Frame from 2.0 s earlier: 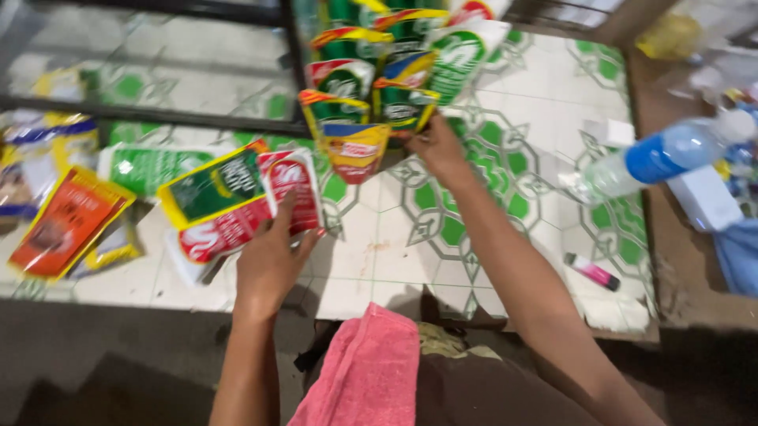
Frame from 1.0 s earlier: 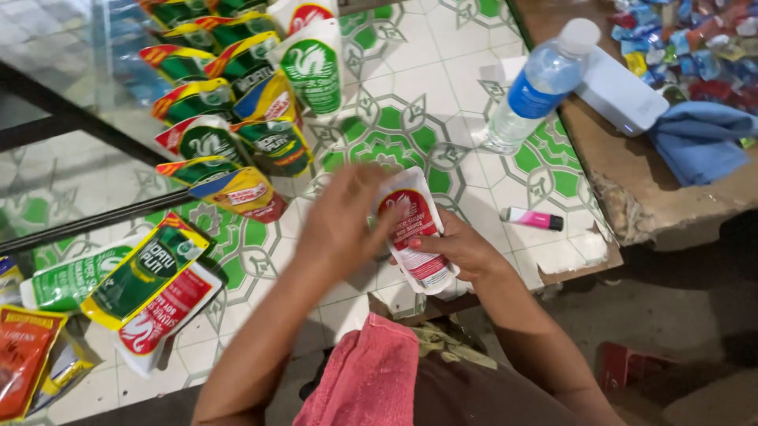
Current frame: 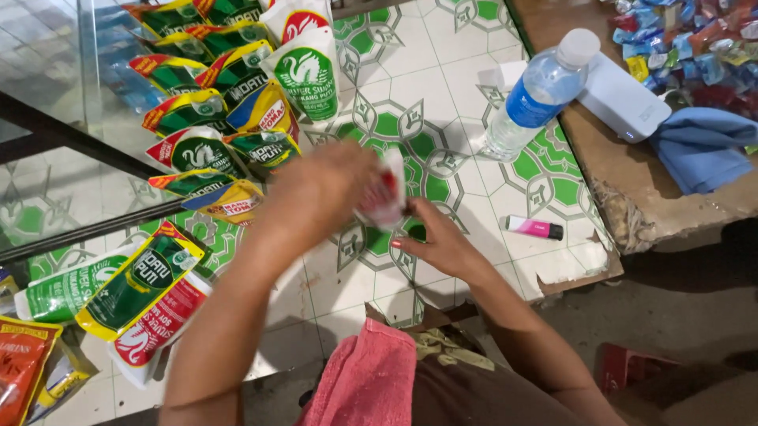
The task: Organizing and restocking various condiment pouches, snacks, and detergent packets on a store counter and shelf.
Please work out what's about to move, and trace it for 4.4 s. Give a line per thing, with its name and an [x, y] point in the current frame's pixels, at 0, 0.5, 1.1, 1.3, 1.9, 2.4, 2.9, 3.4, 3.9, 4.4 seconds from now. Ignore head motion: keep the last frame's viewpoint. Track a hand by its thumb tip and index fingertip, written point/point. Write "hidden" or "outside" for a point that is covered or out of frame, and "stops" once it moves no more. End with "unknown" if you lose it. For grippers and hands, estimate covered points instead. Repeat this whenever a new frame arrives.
red and white soy sauce pouch: [384, 192] [313, 101] [288, 99] stops
green Datu Puti pouch: [141, 280] [141, 280] [141, 280] [141, 280] [152, 270] [190, 273] [164, 277] [202, 292] [333, 169] [327, 172]
left hand: [366, 181]/[369, 169] [291, 78]/[301, 67] [260, 164]/[251, 112] [182, 258]/[170, 202] [152, 310]/[129, 267] [183, 308]/[158, 248] [183, 287]/[158, 271] [111, 315]/[119, 292] [175, 273]/[167, 267] [172, 295]/[170, 265]
right hand: [395, 244]/[398, 208] [391, 239]/[392, 201] [395, 235]/[394, 202] [396, 232]/[395, 201] [245, 303]/[232, 273] [227, 276]/[233, 237] [198, 268]/[192, 246] [214, 309]/[209, 282] [331, 185]/[331, 152] [328, 212]/[335, 170]

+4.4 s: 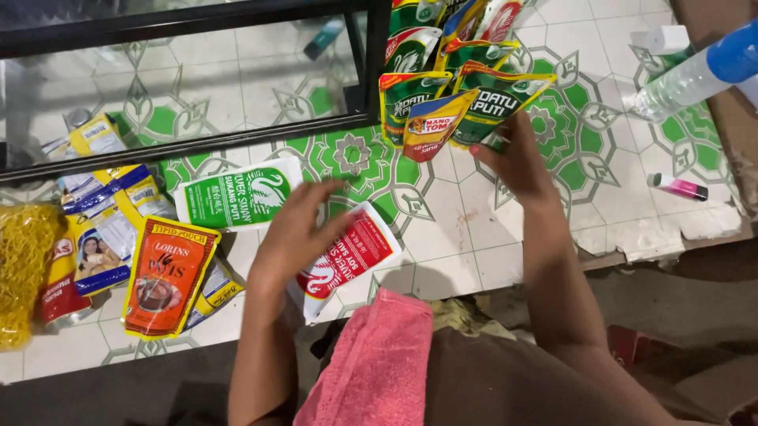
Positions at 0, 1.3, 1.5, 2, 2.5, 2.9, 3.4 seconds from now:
red and white soy sauce pouch: [347, 259] [362, 209] [364, 216] [374, 201] [417, 229] [443, 214] [670, 85]
left hand: [348, 210]/[340, 181] [333, 219]/[333, 185] [327, 185]/[329, 190] [354, 195]/[345, 159] [385, 219]/[391, 193] [419, 216]/[412, 207] [315, 207]/[314, 206]
right hand: [472, 152]/[490, 109] [394, 211]/[393, 193] [400, 228]/[392, 185] [392, 261]/[397, 183] [404, 252]/[395, 198] [454, 203]/[444, 193] [711, 62]/[715, 36]

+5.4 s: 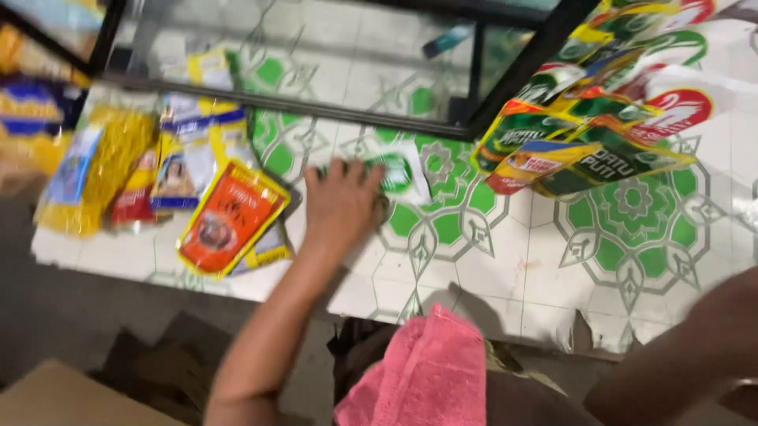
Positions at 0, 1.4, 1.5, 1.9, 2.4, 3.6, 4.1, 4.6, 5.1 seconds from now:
green and white Silver Swan vinegar pouch: [385, 174] [437, 270] [441, 271] [456, 249] [519, 273] [674, 152] stops
orange Lorins patis pouch: [231, 218] [231, 218] [231, 218] [231, 218] [231, 218] [244, 207] [255, 192] [378, 229] [466, 269]
left hand: [380, 203]/[379, 169] [426, 273]/[424, 227] [425, 263]/[428, 249] [421, 232]/[426, 225] [457, 269]/[461, 264] [255, 232]/[217, 192] [255, 218]/[236, 200] [354, 221]/[352, 202] [440, 254]/[424, 222]
right hand: [735, 270]/[712, 241] [433, 289]/[427, 246] [429, 290]/[429, 246] [451, 275]/[456, 247] [526, 271]/[522, 250] [705, 179]/[685, 167] [710, 210]/[737, 197] [453, 271]/[452, 233] [451, 276]/[447, 250]

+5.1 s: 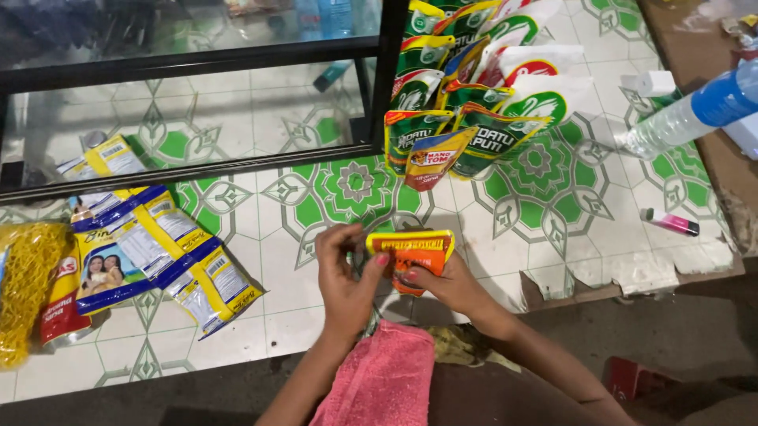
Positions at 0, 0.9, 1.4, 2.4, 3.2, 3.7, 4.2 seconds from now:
orange Lorins patis pouch: [410, 259] [424, 257] [545, 154] stops
strip of yellow and blue milk sachets: [148, 237] [148, 237] [148, 237] [179, 241] [313, 257] [355, 249] [360, 249]
left hand: [382, 253]/[358, 228] [404, 275]/[397, 247] [391, 285]/[388, 243] [278, 281]/[269, 257] [344, 279]/[340, 249] [374, 284]/[354, 235] [362, 248]/[348, 231]
right hand: [407, 271]/[397, 249] [445, 261]/[436, 252] [572, 154]/[580, 133] [466, 234]/[461, 221] [393, 293]/[381, 274] [414, 258]/[411, 249] [376, 267]/[374, 234]

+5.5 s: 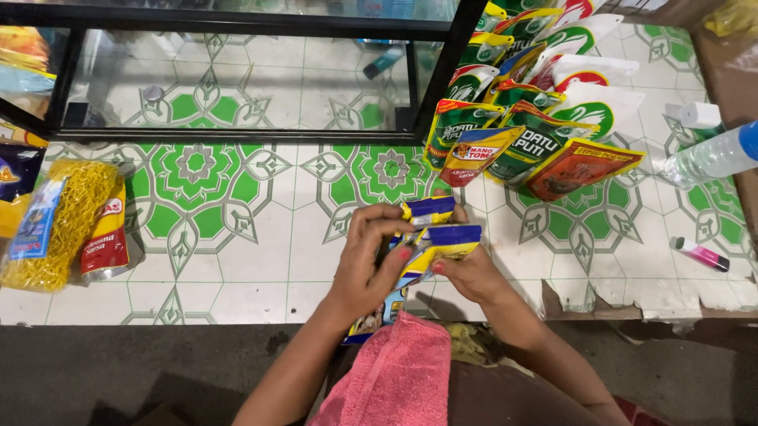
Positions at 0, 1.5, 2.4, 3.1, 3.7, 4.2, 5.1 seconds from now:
strip of yellow and blue milk sachets: [424, 243] [417, 264] [408, 238] [393, 242] [374, 221] [341, 216] [372, 222]
left hand: [408, 251]/[406, 227] [386, 237]/[377, 231] [423, 266]/[358, 205] [381, 282]/[334, 230] [383, 260]/[330, 195] [323, 276]/[293, 203] [342, 227]/[343, 195]
right hand: [434, 258]/[440, 197] [433, 282]/[427, 215] [410, 254]/[412, 198] [426, 262]/[442, 215] [404, 239]/[407, 199] [383, 252]/[392, 214] [400, 231]/[411, 199]

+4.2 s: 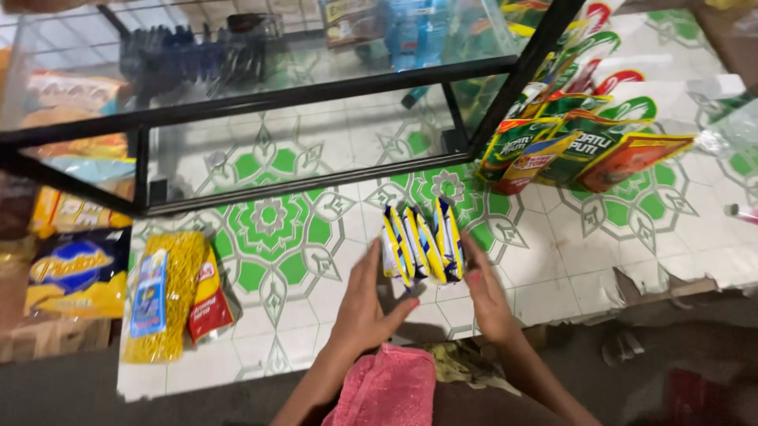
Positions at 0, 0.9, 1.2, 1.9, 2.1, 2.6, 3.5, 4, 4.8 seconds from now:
strip of yellow and blue milk sachets: [420, 244] [449, 245] [447, 256] [436, 245] [432, 245] [436, 240] [456, 256] [425, 254] [412, 103]
left hand: [415, 303]/[372, 239] [426, 254]/[421, 224] [432, 245]/[430, 222] [429, 246]/[405, 204] [427, 241]/[400, 202] [427, 231]/[401, 194] [451, 256]/[411, 216] [425, 260]/[367, 216] [422, 98]/[374, 39]
right hand: [471, 272]/[465, 233] [473, 248]/[472, 215] [473, 249]/[449, 239] [446, 262]/[442, 227] [439, 264]/[434, 236] [449, 275]/[438, 269] [462, 247]/[469, 206] [436, 241]/[449, 199] [429, 92]/[442, 65]

